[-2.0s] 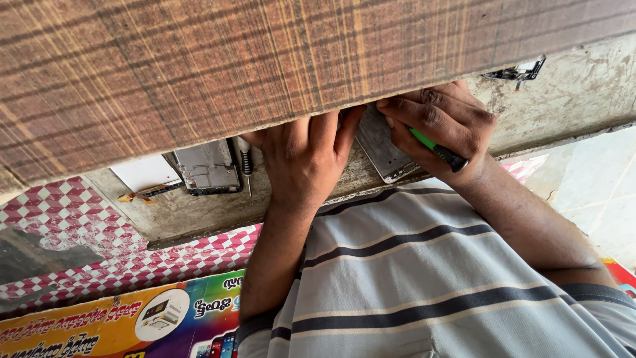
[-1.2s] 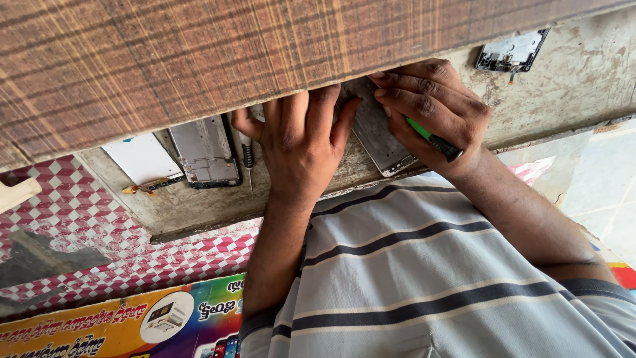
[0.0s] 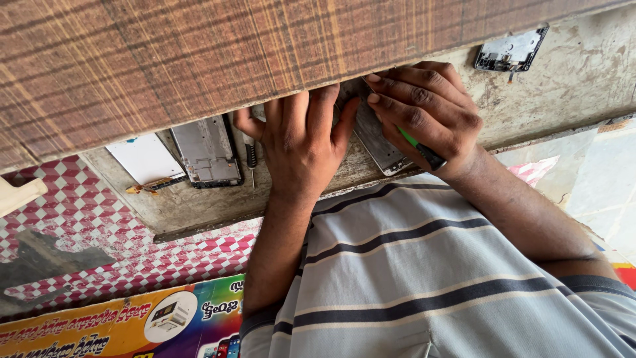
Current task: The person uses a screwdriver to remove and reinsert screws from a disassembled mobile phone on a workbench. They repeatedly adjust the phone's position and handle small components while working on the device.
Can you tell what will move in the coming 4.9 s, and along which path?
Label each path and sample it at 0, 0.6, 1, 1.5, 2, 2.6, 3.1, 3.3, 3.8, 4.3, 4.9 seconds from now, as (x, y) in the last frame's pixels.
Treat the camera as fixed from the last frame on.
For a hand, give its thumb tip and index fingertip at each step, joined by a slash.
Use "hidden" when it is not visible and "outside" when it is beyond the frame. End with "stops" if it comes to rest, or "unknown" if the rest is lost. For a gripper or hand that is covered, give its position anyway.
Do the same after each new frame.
green and black screwdriver: (408, 137) (416, 140) (416, 141) (426, 137) (449, 125) (454, 123) (454, 124) (455, 126) (456, 129) (460, 119) (459, 99)
gray phone frame with white rim: (374, 127) (381, 125) (379, 123) (383, 121) (398, 121) (405, 118) (404, 118) (395, 113) stops
left hand: (353, 98)/(335, 81) (358, 93)/(347, 74) (358, 92)/(347, 85) (358, 94)/(347, 82) (379, 72)/(367, 56) (388, 63)/(373, 70) (389, 72)/(378, 75) (336, 91)/(327, 86) (129, 144)/(136, 155) (70, 205)/(68, 191) (189, 195)/(193, 202)
right hand: (373, 109)/(373, 97) (382, 116)/(383, 93) (386, 113)/(387, 93) (399, 103)/(400, 95) (420, 97)/(425, 82) (425, 97)/(433, 78) (426, 98)/(433, 81) (427, 100)/(434, 83) (427, 101)/(428, 86) (424, 90)/(424, 76) (431, 84)/(431, 61)

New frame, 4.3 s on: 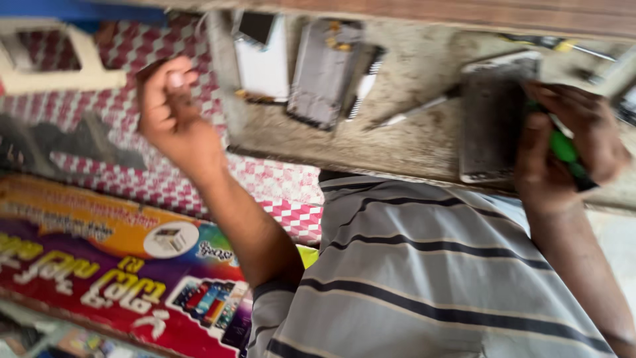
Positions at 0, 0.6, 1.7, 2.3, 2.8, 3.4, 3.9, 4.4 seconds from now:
green and black screwdriver: (561, 147) (570, 128) (551, 154) (535, 128) (530, 126) (536, 134) (530, 130) outside
gray phone frame with white rim: (495, 117) (495, 117) (495, 117) (484, 116) (478, 137) (478, 149) (476, 133) (481, 123)
left hand: (176, 78)/(182, 65) (249, 132)/(248, 141) (157, 148)/(150, 141) (472, 149)/(476, 116) (468, 137)/(463, 119) (469, 139)/(459, 129) (473, 132)/(467, 122) (467, 147)/(463, 125)
right hand: (537, 106)/(543, 92) (549, 102)/(556, 82) (513, 140)/(533, 104) (511, 102)/(527, 85) (509, 104)/(522, 97) (506, 112)/(523, 98) (502, 105)/(520, 92) outside

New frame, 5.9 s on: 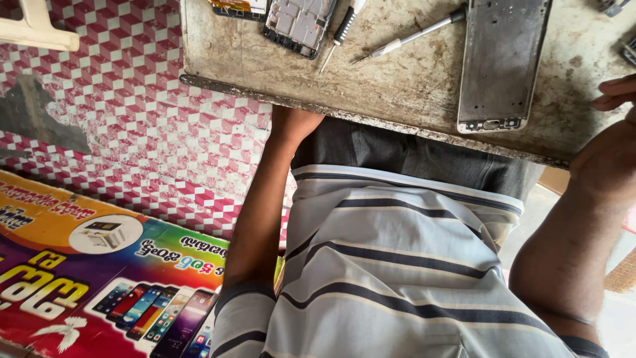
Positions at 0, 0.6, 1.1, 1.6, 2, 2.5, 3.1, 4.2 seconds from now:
left hand: (338, 86)/(328, 69) (330, 98)/(323, 83) (302, 112)/(300, 119) (330, 89)/(318, 65) (319, 104)/(313, 86) (286, 97)/(279, 86) (284, 75)/(286, 72) (279, 64)/(301, 67)

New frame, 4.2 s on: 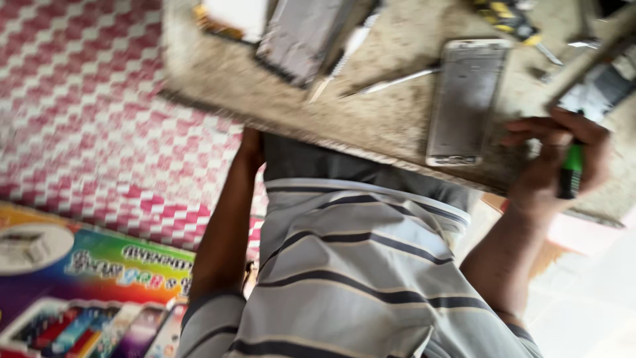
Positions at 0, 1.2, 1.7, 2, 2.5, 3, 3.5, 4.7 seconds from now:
green and black screwdriver: (574, 157) (472, 184) (484, 167) (491, 157) (503, 140) (587, 209) (538, 205) (537, 197)
gray phone frame with white rim: (467, 101) (459, 99) (447, 94) (442, 91) (475, 79) (463, 97) (465, 110) (465, 107)
slim silver craft knife: (394, 82) (384, 54) (359, 10) stops
left hand: (259, 91)/(278, 93) (418, 135)/(425, 87) (428, 109)/(442, 59) (425, 118)/(432, 58) (429, 114)/(436, 81) (434, 132)/(440, 88) (435, 146)/(452, 101) (453, 146)/(491, 111)
right hand: (562, 138)/(555, 120) (429, 180)/(458, 173) unknown

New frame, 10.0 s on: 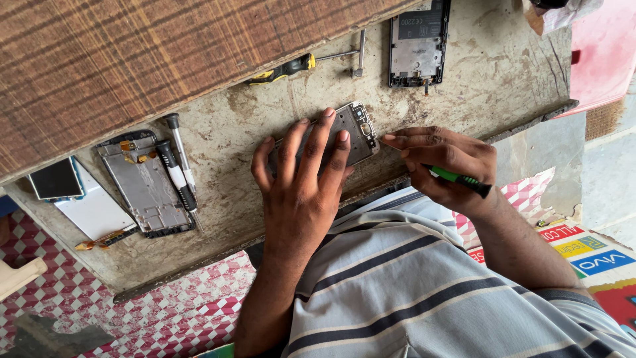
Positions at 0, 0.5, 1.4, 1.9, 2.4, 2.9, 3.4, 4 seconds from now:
green and black screwdriver: (443, 173) (441, 174) (437, 175) (443, 174) (437, 173) (439, 173) (441, 172) (471, 146)
left hand: (352, 169)/(345, 132) (351, 170)/(344, 133) (351, 170)/(345, 132) (351, 170)/(345, 131) (351, 171)/(345, 133) (351, 171)/(345, 132) (353, 170)/(347, 134) (379, 151)/(374, 131)
right hand: (406, 162)/(408, 155) (405, 166)/(407, 158) (403, 163)/(405, 156) (404, 162)/(408, 156) (403, 163)/(405, 156) (406, 164)/(409, 157) (408, 163)/(409, 154) (435, 143)/(437, 129)

